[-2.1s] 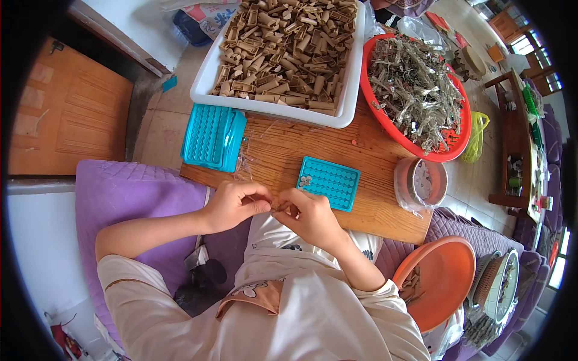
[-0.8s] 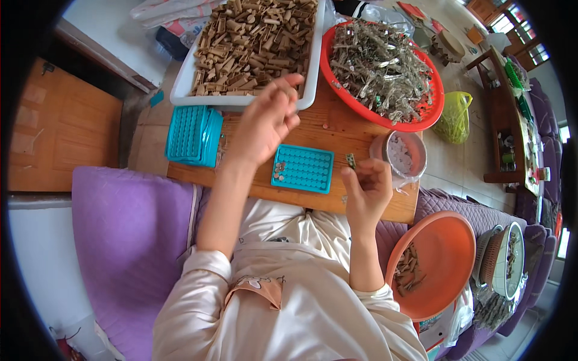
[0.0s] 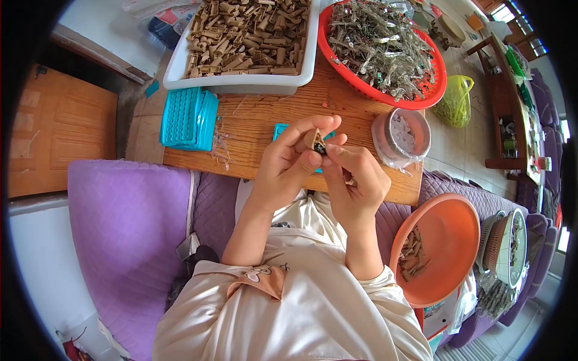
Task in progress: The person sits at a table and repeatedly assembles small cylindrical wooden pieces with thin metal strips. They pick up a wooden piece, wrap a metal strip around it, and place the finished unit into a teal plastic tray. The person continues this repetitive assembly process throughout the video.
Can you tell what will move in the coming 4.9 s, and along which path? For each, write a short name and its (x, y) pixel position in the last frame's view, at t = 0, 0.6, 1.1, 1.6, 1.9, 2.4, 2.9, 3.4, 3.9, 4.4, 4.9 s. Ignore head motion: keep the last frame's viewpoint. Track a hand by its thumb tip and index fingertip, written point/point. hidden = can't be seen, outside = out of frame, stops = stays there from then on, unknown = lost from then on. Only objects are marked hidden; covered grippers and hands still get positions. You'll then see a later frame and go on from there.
brown cork-shaped half shell: (312, 141) (311, 136) (312, 142) (307, 143) (308, 150) (284, 161) (283, 162) (276, 167) (276, 170) (285, 171) (272, 177)
LED module with silver wire bundle: (321, 148) (307, 134) (312, 142) (307, 143) (308, 149) (284, 159) (283, 160) (276, 163) (275, 164) (284, 165) (271, 171)
small button battery: (324, 104) (324, 104) (324, 104) (324, 104) (324, 104) (312, 118) (295, 139) (298, 140) hidden hidden hidden
left hand: (317, 152)/(326, 116) (306, 132)/(312, 110) (302, 134)/(312, 118) (298, 135)/(309, 123) (310, 151)/(312, 134) (282, 154)/(292, 145) (282, 156)/(289, 145) (275, 161)/(284, 150) (274, 162)/(281, 152) (286, 171)/(289, 156) (272, 172)/(279, 162)
right hand: (325, 156)/(329, 150) (333, 153)/(340, 146) (332, 161)/(336, 156) (326, 162)/(339, 135) (318, 163)/(328, 132) (324, 108)/(323, 98) (300, 142)/(301, 132) (306, 140)/(304, 130) (302, 147)/(294, 139) (294, 165)/(297, 161) (294, 156)/(295, 148)

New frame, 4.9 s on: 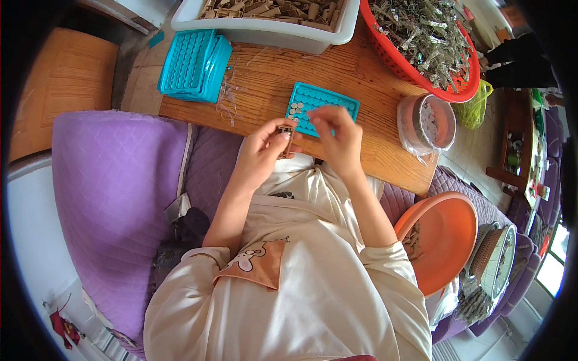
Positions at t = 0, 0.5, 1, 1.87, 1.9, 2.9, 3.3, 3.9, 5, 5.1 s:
brown cork-shaped half shell: (284, 141) (272, 139) (297, 140) (308, 154) (307, 151) (319, 187) (319, 187) (313, 183) (308, 177) (311, 178)
LED module with silver wire bundle: (284, 134) (272, 134) (297, 133) (308, 152) (307, 150) hidden hidden (314, 181) (308, 174) (312, 176)
left hand: (286, 135)/(295, 125) (273, 130)/(282, 121) (298, 138)/(306, 124) (316, 160)/(321, 147) (314, 157)/(320, 145) (321, 192)/(330, 184) (321, 189)/(330, 182) (309, 174)/(321, 167) (303, 169)/(311, 159) (307, 171)/(315, 161)
right hand: (313, 121)/(317, 112) (301, 107)/(303, 99) (310, 136)/(315, 134) (320, 152)/(310, 120) (320, 151)/(309, 117) outside outside outside outside outside

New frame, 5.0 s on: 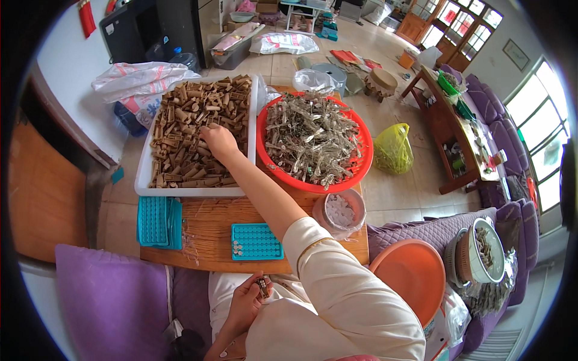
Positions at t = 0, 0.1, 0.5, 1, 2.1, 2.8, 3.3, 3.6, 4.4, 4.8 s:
brown cork-shaped half shell: (263, 288) (265, 288) (272, 288) (282, 286) (285, 290) (221, 217) (236, 217) (241, 216) (251, 214) (259, 221)
brown cork-shaped half shell cover: hidden hidden hidden hidden hidden (258, 201) (250, 216) (249, 216) (255, 215) (262, 221)
LED module with silver wire bundle: (263, 286) (265, 286) (272, 286) (282, 284) hidden (221, 217) hidden hidden hidden hidden
left hand: (257, 284)/(262, 275) (260, 284)/(265, 275) (267, 285)/(272, 276) (278, 281)/(285, 274) (281, 287)/(290, 278) (221, 223)/(216, 198) (243, 226)/(234, 203) (245, 226)/(238, 203) (255, 227)/(249, 203) (260, 228)/(265, 216)
right hand: (203, 139)/(205, 134) (203, 137)/(203, 129) (217, 136)/(207, 128) (222, 129)/(217, 122) (224, 131)/(224, 125) (258, 218)/(258, 200) (250, 229)/(251, 215) (249, 229)/(251, 213) (254, 229)/(259, 220) (253, 237)/(254, 226)

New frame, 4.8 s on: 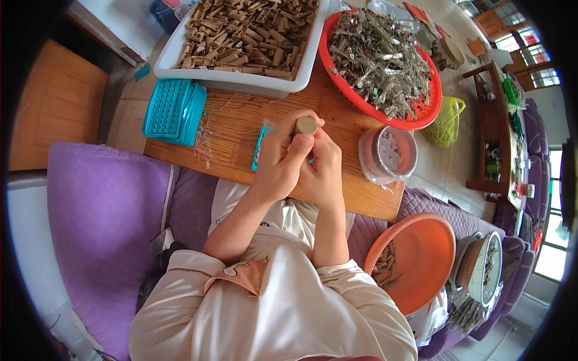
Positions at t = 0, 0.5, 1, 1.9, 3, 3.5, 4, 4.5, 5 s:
brown cork-shaped half shell: (305, 126) (292, 132) (316, 156) (322, 166) (321, 179) (319, 181) (318, 171) (310, 166) (308, 149)
brown cork-shaped half shell cover: (309, 127) (295, 136) (317, 159) (323, 168) (322, 180) (320, 183) (319, 173) (312, 167) (310, 151)
left hand: (308, 133)/(316, 121) (288, 121)/(304, 124) (312, 149)/(331, 146) (314, 147)/(331, 151) (326, 165)/(335, 165) (322, 170)/(331, 169) (315, 156)/(330, 158) (310, 153)/(321, 153) (321, 159)/(307, 141)
right hand: (290, 146)/(295, 132) (330, 159)/(334, 147) (382, 140)/(382, 136) (344, 159)/(338, 152) (337, 174)/(341, 168) (335, 175)/(337, 172) (337, 161)/(337, 158) (325, 159)/(326, 151) (315, 168)/(321, 151)

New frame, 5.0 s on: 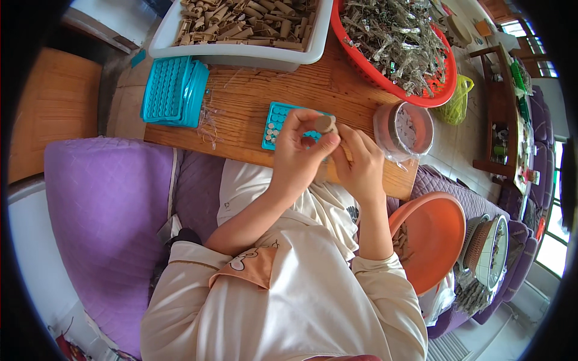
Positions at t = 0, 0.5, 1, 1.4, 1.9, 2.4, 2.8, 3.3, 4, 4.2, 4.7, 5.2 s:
brown cork-shaped half shell: hidden hidden hidden outside (251, 4) (249, 23) (235, 22) (236, 23) (261, 84) (289, 113) (298, 130) (305, 139)
LED module with silver wire bundle: hidden hidden hidden hidden hidden outside outside (466, 8) (378, 86) (340, 138) (326, 150) (315, 145)
small silver wire bundle: hidden hidden hidden hidden hidden hidden hidden (468, 20) (298, 92) stops
left hand: (340, 136)/(323, 117) (270, 24)/(263, 20) outside outside (236, 9)/(235, 15) (265, 16)/(252, 16) (257, 12)/(234, 11) (257, 14)/(237, 14) (254, 70)/(269, 68) (282, 112)/(296, 102) (295, 136)/(298, 109) (309, 151)/(305, 122)
right hand: (331, 146)/(338, 128) (442, 228)/(445, 220) (415, 173)/(419, 158) (469, 83)/(470, 81) outside outside unknown

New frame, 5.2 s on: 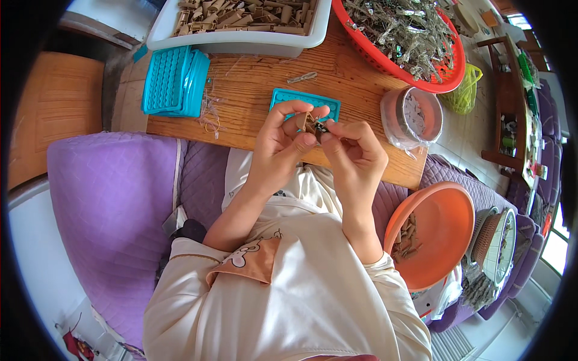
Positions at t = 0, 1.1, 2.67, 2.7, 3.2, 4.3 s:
brown cork-shaped half shell: (309, 124) (303, 122) (293, 120) (294, 122) (278, 150) (255, 143)
LED module with silver wire bundle: (320, 130) (302, 127) (291, 118) (292, 121) (277, 147) (253, 139)
left hand: (313, 137)/(308, 106) (310, 136)/(309, 105) (287, 117)/(296, 107) (288, 119)/(296, 108) (275, 148)/(278, 130) (253, 139)/(256, 123)
right hand: (325, 136)/(329, 129) (315, 147)/(313, 132) (309, 140)/(312, 111) (308, 139)/(312, 110) (308, 137)/(304, 119) (272, 113)/(270, 98)

